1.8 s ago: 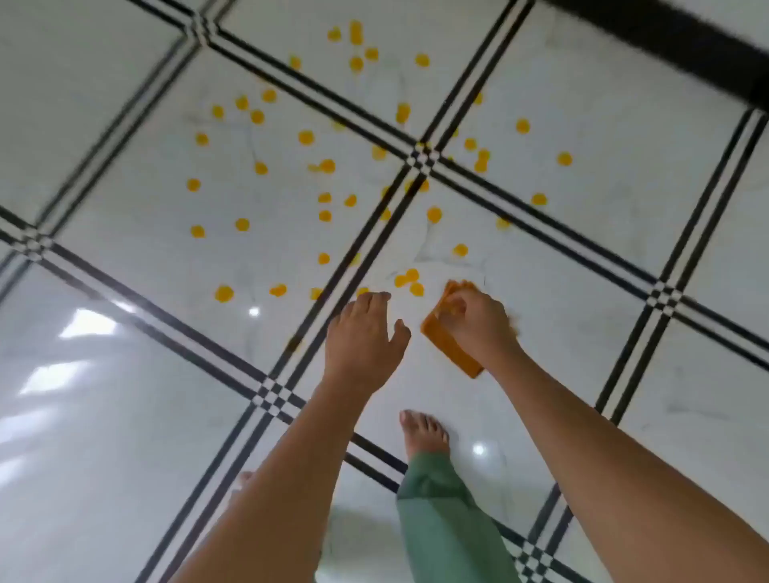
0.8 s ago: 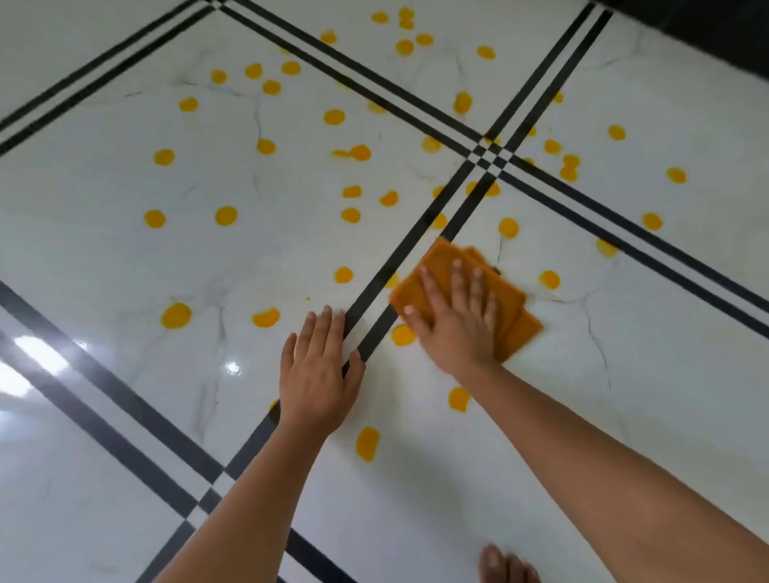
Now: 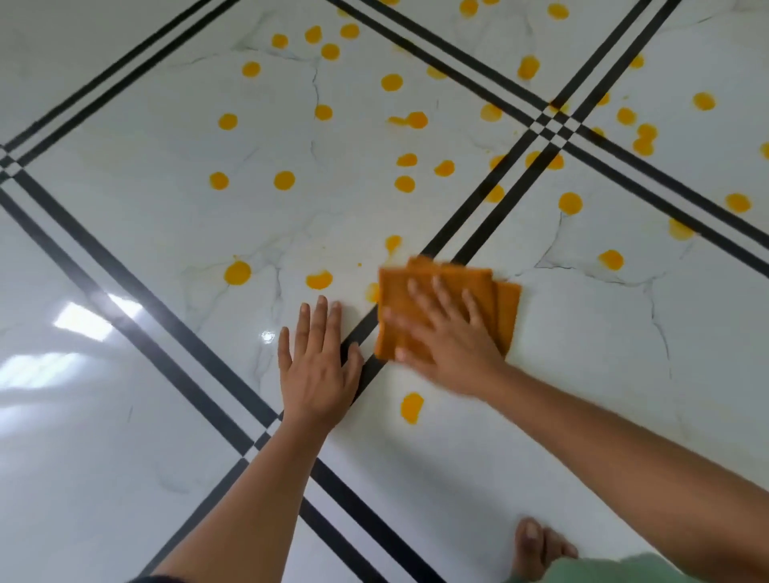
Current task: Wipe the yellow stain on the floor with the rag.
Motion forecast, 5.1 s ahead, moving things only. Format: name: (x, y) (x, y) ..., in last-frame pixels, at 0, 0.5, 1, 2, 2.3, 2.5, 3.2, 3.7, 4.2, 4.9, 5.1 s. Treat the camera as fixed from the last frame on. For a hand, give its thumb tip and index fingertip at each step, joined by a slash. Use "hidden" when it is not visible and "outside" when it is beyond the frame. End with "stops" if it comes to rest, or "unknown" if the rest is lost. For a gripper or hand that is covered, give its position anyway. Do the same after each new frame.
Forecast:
orange rag: (445, 310) (416, 278) (331, 289) (259, 290) (316, 315) (383, 301) (426, 284) (413, 295) (263, 322) (232, 288) (269, 307)
left hand: (353, 343)/(330, 302) (304, 358)/(278, 315) (248, 348)/(224, 312) (213, 342)/(183, 309) (258, 361)/(232, 321) (291, 377)/(266, 331) (344, 361)/(313, 319) (447, 292)/(428, 245) (309, 312)/(268, 270) (278, 273)/(235, 240) (315, 298)/(279, 255)
right hand: (395, 348)/(385, 305) (372, 309)/(363, 263) (295, 339)/(275, 301) (243, 348)/(210, 320) (292, 364)/(267, 334) (346, 344)/(333, 305) (379, 318)/(371, 273) (453, 269)/(453, 238) (326, 265)/(324, 226) (317, 269)/(319, 232) (343, 265)/(349, 232)

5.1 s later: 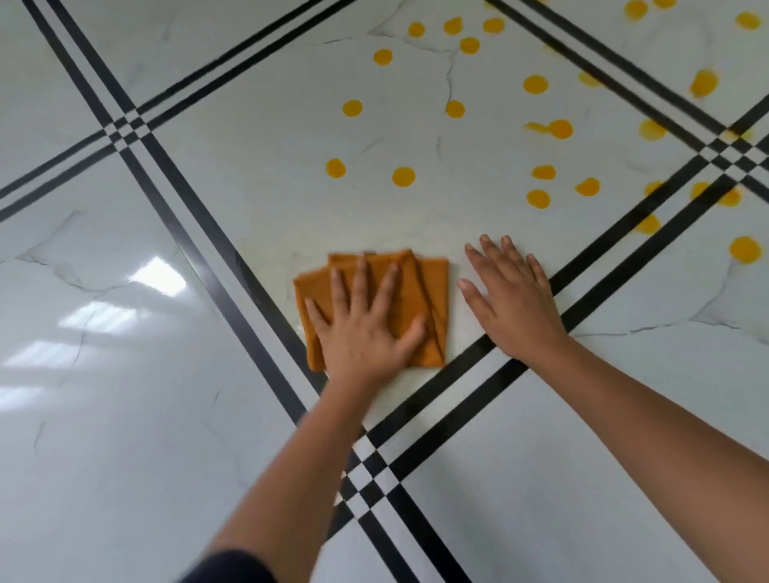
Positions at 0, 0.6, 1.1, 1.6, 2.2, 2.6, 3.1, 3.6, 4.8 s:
orange rag: (371, 310) (458, 318) (625, 304) (726, 263) outside outside outside outside outside
left hand: (423, 310)/(390, 256) (446, 316)/(425, 265) (583, 299)/(553, 244) (633, 245)/(607, 199) (722, 274)/(685, 223) outside/(743, 190) outside/(752, 149) outside/(766, 116) outside
right hand: (461, 279)/(467, 242) (462, 310)/(455, 264) (575, 315)/(597, 256) (661, 274)/(670, 227) outside outside outside outside outside

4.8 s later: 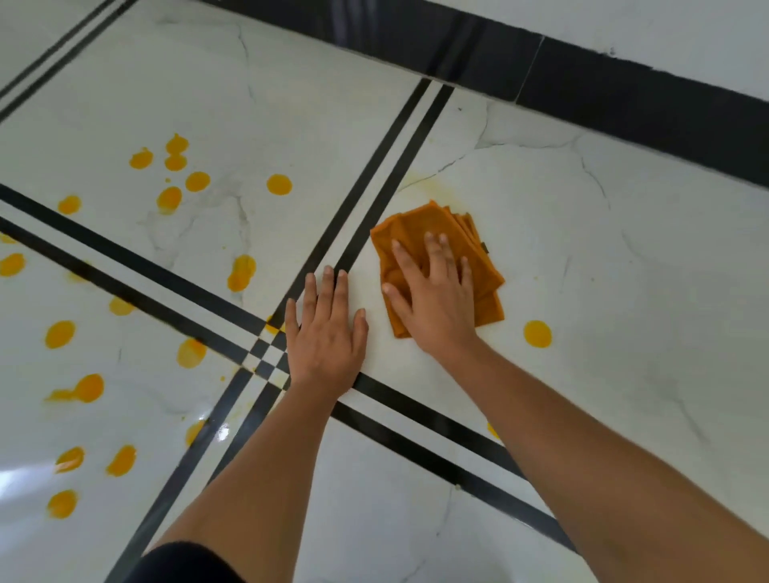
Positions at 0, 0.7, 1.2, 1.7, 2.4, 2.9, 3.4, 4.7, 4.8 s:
orange rag: (435, 268) (413, 275) (489, 344) (519, 336) (514, 361) (506, 325) (428, 192) (320, 336) (321, 324)
left hand: (360, 308)/(338, 268) (348, 319)/(327, 268) (377, 343)/(360, 290) (422, 380)/(404, 333) (429, 398)/(405, 342) (404, 321)/(378, 274) (374, 222)/(346, 188) (245, 400)/(201, 359) (216, 435)/(168, 396)
right hand: (385, 281)/(397, 241) (463, 240)/(455, 247) (437, 342)/(442, 286) (467, 321)/(488, 275) (463, 346)/(479, 298) (460, 322)/(463, 274) (382, 188)/(389, 151) (273, 363)/(256, 321) (265, 329)/(268, 284)

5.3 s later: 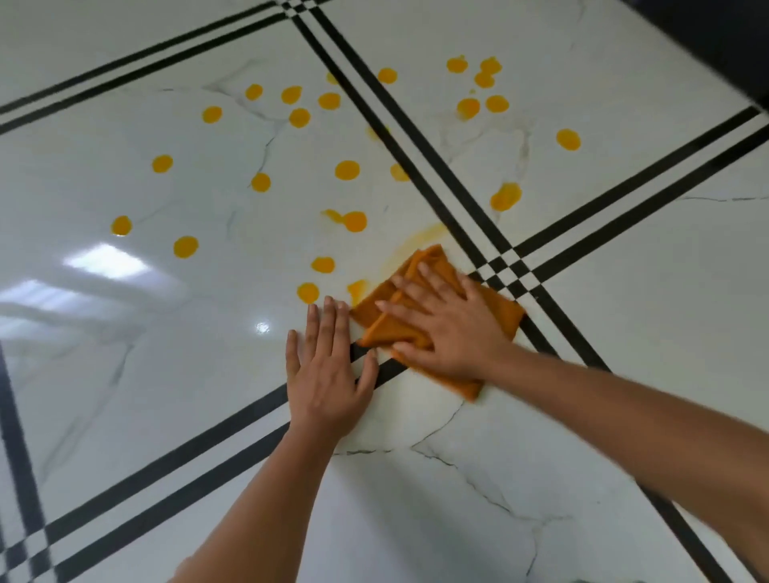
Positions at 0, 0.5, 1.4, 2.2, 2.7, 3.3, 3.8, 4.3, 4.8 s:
orange rag: (439, 321) (375, 250) (320, 274) (301, 285) (332, 312) (385, 272) (467, 232) (538, 172) (570, 138)
left hand: (371, 348)/(336, 296) (280, 314)/(242, 270) (369, 270)/(354, 217) (356, 295)/(338, 239) (395, 304)/(352, 252) (449, 279)/(414, 221) (525, 251)/(517, 197) (591, 190)/(585, 144) (615, 155)/(617, 115)
right hand: (395, 341)/(381, 294) (323, 244)/(336, 203) (376, 250)/(377, 219) (407, 282)/(412, 244) (444, 303)/(448, 265) (498, 287)/(511, 253) (558, 220)/(567, 196) (617, 190)/(640, 167) (635, 178)/(646, 156)

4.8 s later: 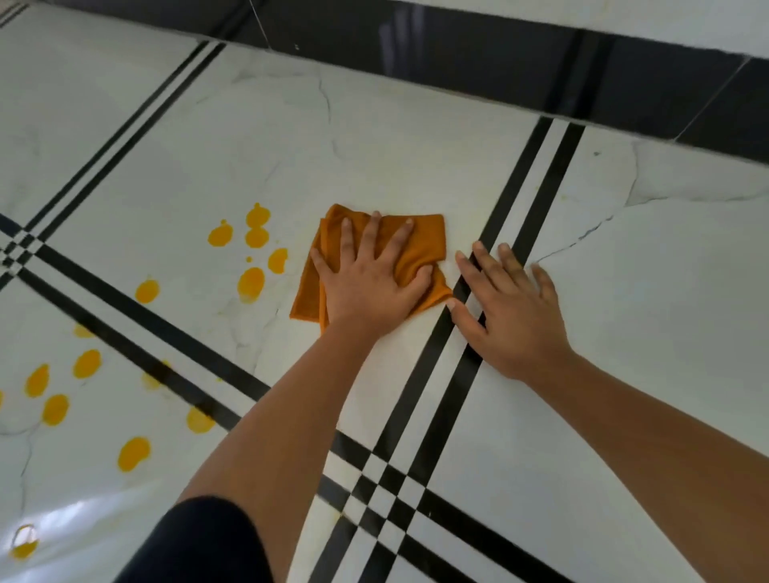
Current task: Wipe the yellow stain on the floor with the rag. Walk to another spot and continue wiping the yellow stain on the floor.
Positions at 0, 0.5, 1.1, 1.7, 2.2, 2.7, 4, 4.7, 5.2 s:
orange rag: (373, 264) (369, 207) (368, 257) (320, 431) outside outside hidden hidden hidden
left hand: (427, 261)/(406, 214) (418, 197)/(392, 159) (424, 238)/(390, 199) (394, 418)/(349, 354) outside/(298, 569) outside unknown
right hand: (454, 299)/(459, 247) (444, 224)/(454, 179) (447, 230)/(460, 187) (468, 405)/(466, 343) (336, 572)/(347, 483) outside unknown

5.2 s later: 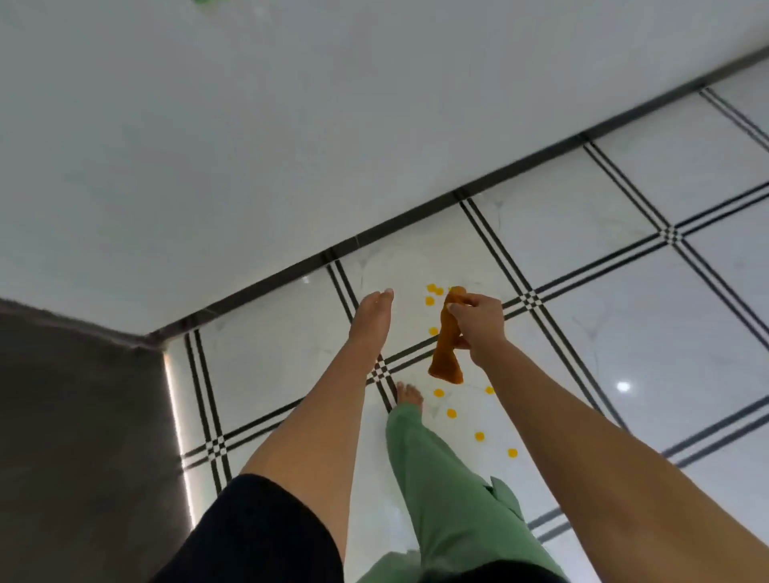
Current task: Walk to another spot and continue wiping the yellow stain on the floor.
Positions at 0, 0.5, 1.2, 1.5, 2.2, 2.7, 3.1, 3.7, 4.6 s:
orange rag: (448, 339) (432, 283) (435, 301) (435, 285) (451, 312) (446, 346) (463, 331) (474, 327) (462, 345)
left hand: (390, 289)/(382, 293) (414, 270)/(412, 269) (415, 282)/(420, 268) (405, 279)/(405, 265) (420, 303)/(423, 289) (424, 324)/(428, 309) (450, 327)/(454, 310) (494, 341)/(496, 318) (472, 368)/(485, 349)
right hand: (449, 309)/(444, 303) (447, 277)/(455, 276) (420, 297)/(433, 285) (417, 280)/(429, 268) (438, 307)/(446, 296) (430, 347)/(433, 333) (462, 332)/(477, 324) (502, 354)/(512, 351) (494, 367)/(507, 363)

